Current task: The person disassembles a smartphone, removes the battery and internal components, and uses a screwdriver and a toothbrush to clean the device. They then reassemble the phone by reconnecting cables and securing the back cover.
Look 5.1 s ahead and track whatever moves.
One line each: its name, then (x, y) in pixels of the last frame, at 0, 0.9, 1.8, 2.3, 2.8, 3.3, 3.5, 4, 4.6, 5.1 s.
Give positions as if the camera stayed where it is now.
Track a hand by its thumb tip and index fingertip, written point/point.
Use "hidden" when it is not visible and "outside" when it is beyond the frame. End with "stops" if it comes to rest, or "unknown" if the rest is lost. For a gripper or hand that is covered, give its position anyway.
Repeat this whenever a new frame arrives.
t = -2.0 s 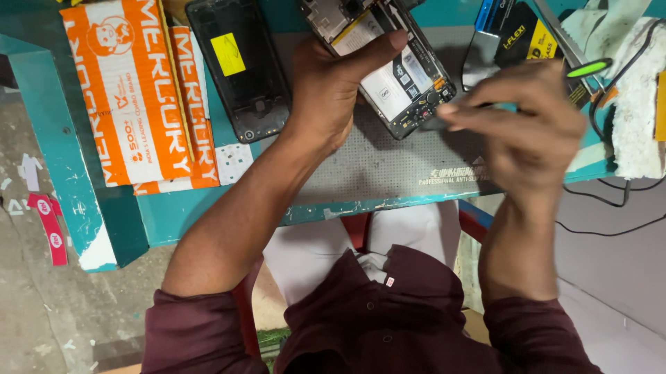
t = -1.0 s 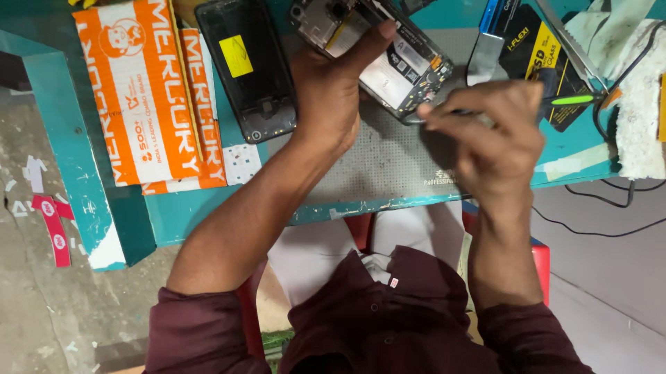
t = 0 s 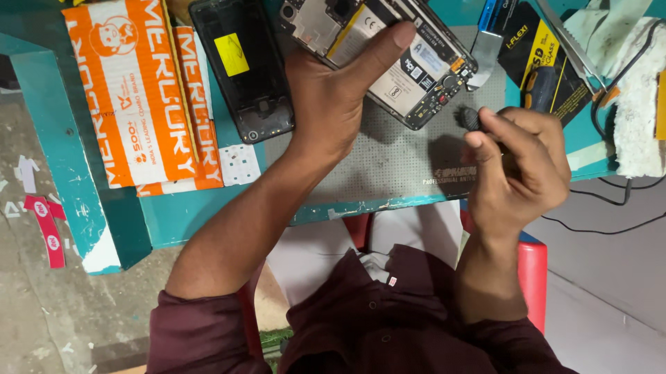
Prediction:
opened smartphone with exposed battery: (379, 50) (377, 48) (390, 50) (391, 49) (377, 48) (376, 49) (379, 55) (379, 51) (386, 60) (417, 79)
green and black toothbrush: (505, 151) (458, 140) (470, 143) (473, 153) (475, 147) (480, 144) (487, 138) (483, 153) (504, 148) (496, 161)
left hand: (401, 40)/(391, 32) (412, 58)/(402, 30) (420, 79)/(421, 52) (419, 78)/(432, 56) (411, 46)/(401, 40) (403, 38)/(398, 29) (404, 45)/(401, 31) (407, 42)/(401, 36) (404, 50)/(389, 11) (435, 90)/(444, 75)
right hand: (470, 128)/(488, 114) (432, 125)/(434, 117) (447, 128)/(445, 112) (439, 128)/(433, 113) (444, 124)/(439, 108) (455, 139)/(448, 126) (455, 132)/(453, 117) (445, 133)/(433, 123) (508, 132)/(527, 112) (514, 138)/(526, 116)

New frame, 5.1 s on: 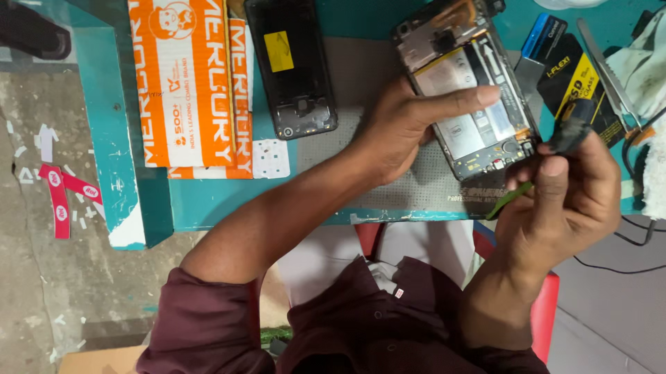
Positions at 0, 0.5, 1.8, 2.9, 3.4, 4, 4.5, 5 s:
opened smartphone with exposed battery: (466, 88) (477, 86) (475, 94) (466, 88) (441, 79) (447, 83) (450, 87) (457, 79)
green and black toothbrush: (533, 179) (543, 174) (524, 184) (514, 191) (481, 193) (482, 184) (481, 182) (518, 209)
left hand: (485, 102)/(493, 87) (503, 123)/(505, 108) (496, 123)/(506, 112) (488, 114)/(495, 97) (468, 87)/(465, 85) (472, 90)/(469, 86) (470, 94)/(468, 85) (472, 90)/(481, 75)
right hand: (556, 158)/(569, 137) (567, 157)/(573, 138) (550, 152)/(563, 127) (550, 156)/(554, 127) (507, 165)/(527, 137) (503, 158)/(538, 137) (493, 156)/(529, 135) (542, 199)/(580, 176)

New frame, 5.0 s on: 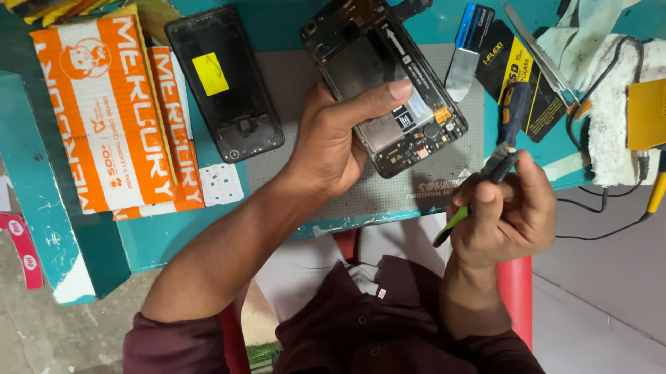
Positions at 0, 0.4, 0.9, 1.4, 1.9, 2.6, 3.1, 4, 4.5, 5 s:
opened smartphone with exposed battery: (384, 85) (384, 89) (381, 89) (327, 63) (314, 43) (328, 49) (331, 53) (325, 48) stops
green and black toothbrush: (472, 199) (467, 188) (522, 161) (465, 130) (443, 83) (434, 86) stops
small black phone speaker module: (413, 7) (413, 7) (413, 7) (413, 7) (413, 7) outside (411, 6) (452, 60) (442, 76) (436, 79)
left hand: (398, 94)/(407, 78) (418, 115)/(417, 98) (419, 115)/(414, 99) (350, 49)/(330, 31) (338, 47)/(308, 3) (353, 72)/(296, 19) (353, 78)/(284, 15) (393, 119)/(395, 64) (391, 113)/(396, 82) (384, 113)/(392, 84)
right hand: (490, 189)/(522, 160) (483, 163)/(504, 150) (488, 140)/(504, 138) (458, 114)/(465, 85) (443, 24)/outside (418, 5)/outside outside (472, 70)/(493, 73) (456, 64)/(488, 79) (453, 66)/(488, 77)

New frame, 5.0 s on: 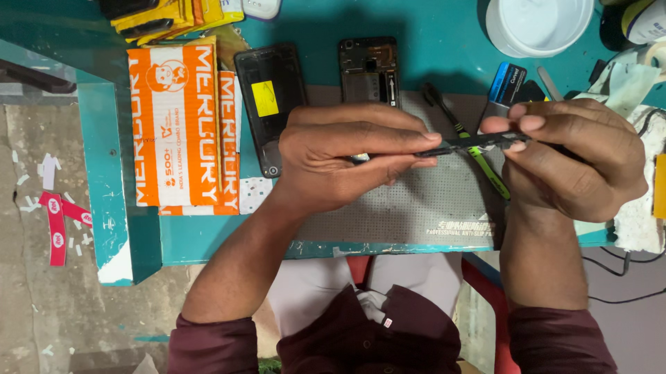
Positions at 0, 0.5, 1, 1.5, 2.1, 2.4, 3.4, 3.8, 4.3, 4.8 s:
opened smartphone with exposed battery: (370, 93) (370, 93) (370, 93) (370, 93) (362, 112) (369, 103) (384, 89) (390, 97) (388, 112) (394, 114)
small black phone speaker module: (470, 143) (466, 140) (456, 131) (415, 189) (400, 194) stops
left hand: (417, 160)/(429, 139) (414, 152)/(435, 138) (411, 145)/(427, 127) (362, 97)/(381, 78) (339, 140)/(364, 78) (347, 131)/(357, 77) (348, 93)/(372, 68) (353, 103)/(376, 72) (347, 120)/(371, 96) (361, 148)/(372, 98)
right hand: (483, 124)/(515, 139) (508, 143)/(525, 137) (497, 112)/(523, 125) (447, 186)/(436, 167) (399, 130)/(404, 95) (413, 116)/(412, 91) (443, 93)/(432, 78) (445, 94)/(444, 83) (437, 111)/(438, 100) (444, 114)/(443, 102)

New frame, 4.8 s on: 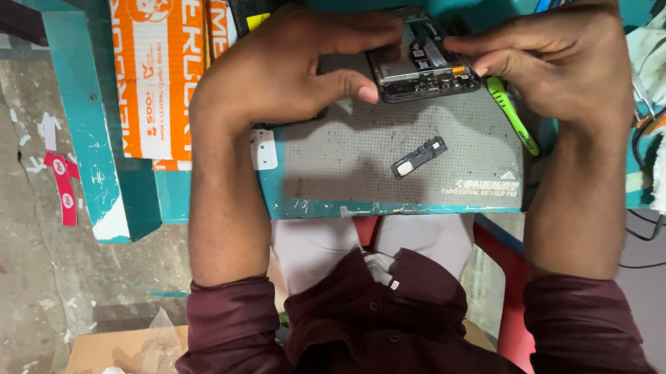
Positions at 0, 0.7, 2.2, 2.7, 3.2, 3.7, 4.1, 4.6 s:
opened smartphone with exposed battery: (418, 54) (418, 66) (433, 67) (434, 59) (429, 58) (423, 63) (405, 70) (398, 74)
small black phone speaker module: (418, 157) (418, 157) (512, 177) (553, 153) (523, 118) (525, 121) (564, 132) (562, 133)
left hand: (375, 102)/(390, 41) (419, 94)/(455, 38) (425, 83)/(458, 46) (424, 91)/(465, 43) (428, 90)/(470, 40) (418, 121)/(476, 72) (404, 142)/(445, 100) (415, 147)/(440, 101)
right hand: (472, 64)/(472, 49) (488, 90)/(495, 67) (502, 155)/(531, 174) (538, 156)/(559, 141) (504, 132)/(547, 102) (505, 137)/(558, 95) (540, 149)/(586, 112) (545, 148)/(581, 99)

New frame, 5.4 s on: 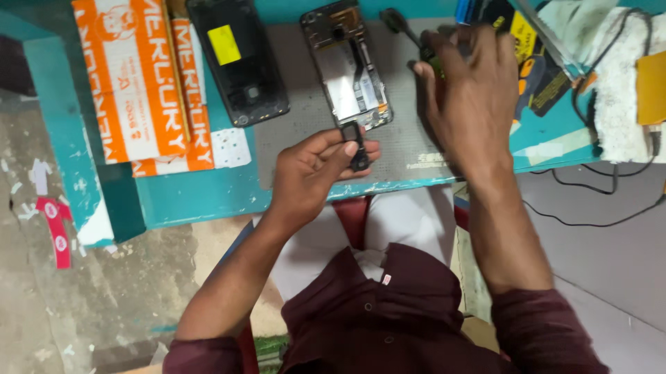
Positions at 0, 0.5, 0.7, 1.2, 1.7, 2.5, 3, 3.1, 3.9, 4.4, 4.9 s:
green and black toothbrush: (431, 58) (434, 132) (417, 140) (435, 139) (457, 120) (419, 95) (450, 95) (431, 106) (430, 106) (421, 91) (426, 78)
small black phone speaker module: (355, 145) (356, 146) (359, 151) (364, 169) (360, 159) (354, 142) (351, 137) (355, 136) (351, 132) (348, 138) (348, 146)
left hand: (351, 147)/(363, 132) (354, 148)/(365, 132) (356, 152)/(366, 131) (364, 169)/(375, 153) (356, 157)/(369, 141) (351, 134)/(365, 127) (348, 130)/(362, 122) (351, 133)/(362, 125) (340, 129)/(356, 120) (338, 120)/(356, 128) (340, 129)/(354, 132)
right hand: (429, 66)/(439, 45) (412, 136)/(396, 113) (376, 139)/(366, 127) (389, 157)/(373, 143) (423, 123)/(403, 120) (391, 144)/(364, 153) (400, 125)/(393, 131) (383, 150)/(377, 153) (394, 117)/(381, 116) (365, 134)/(350, 133) (372, 122)/(359, 123)

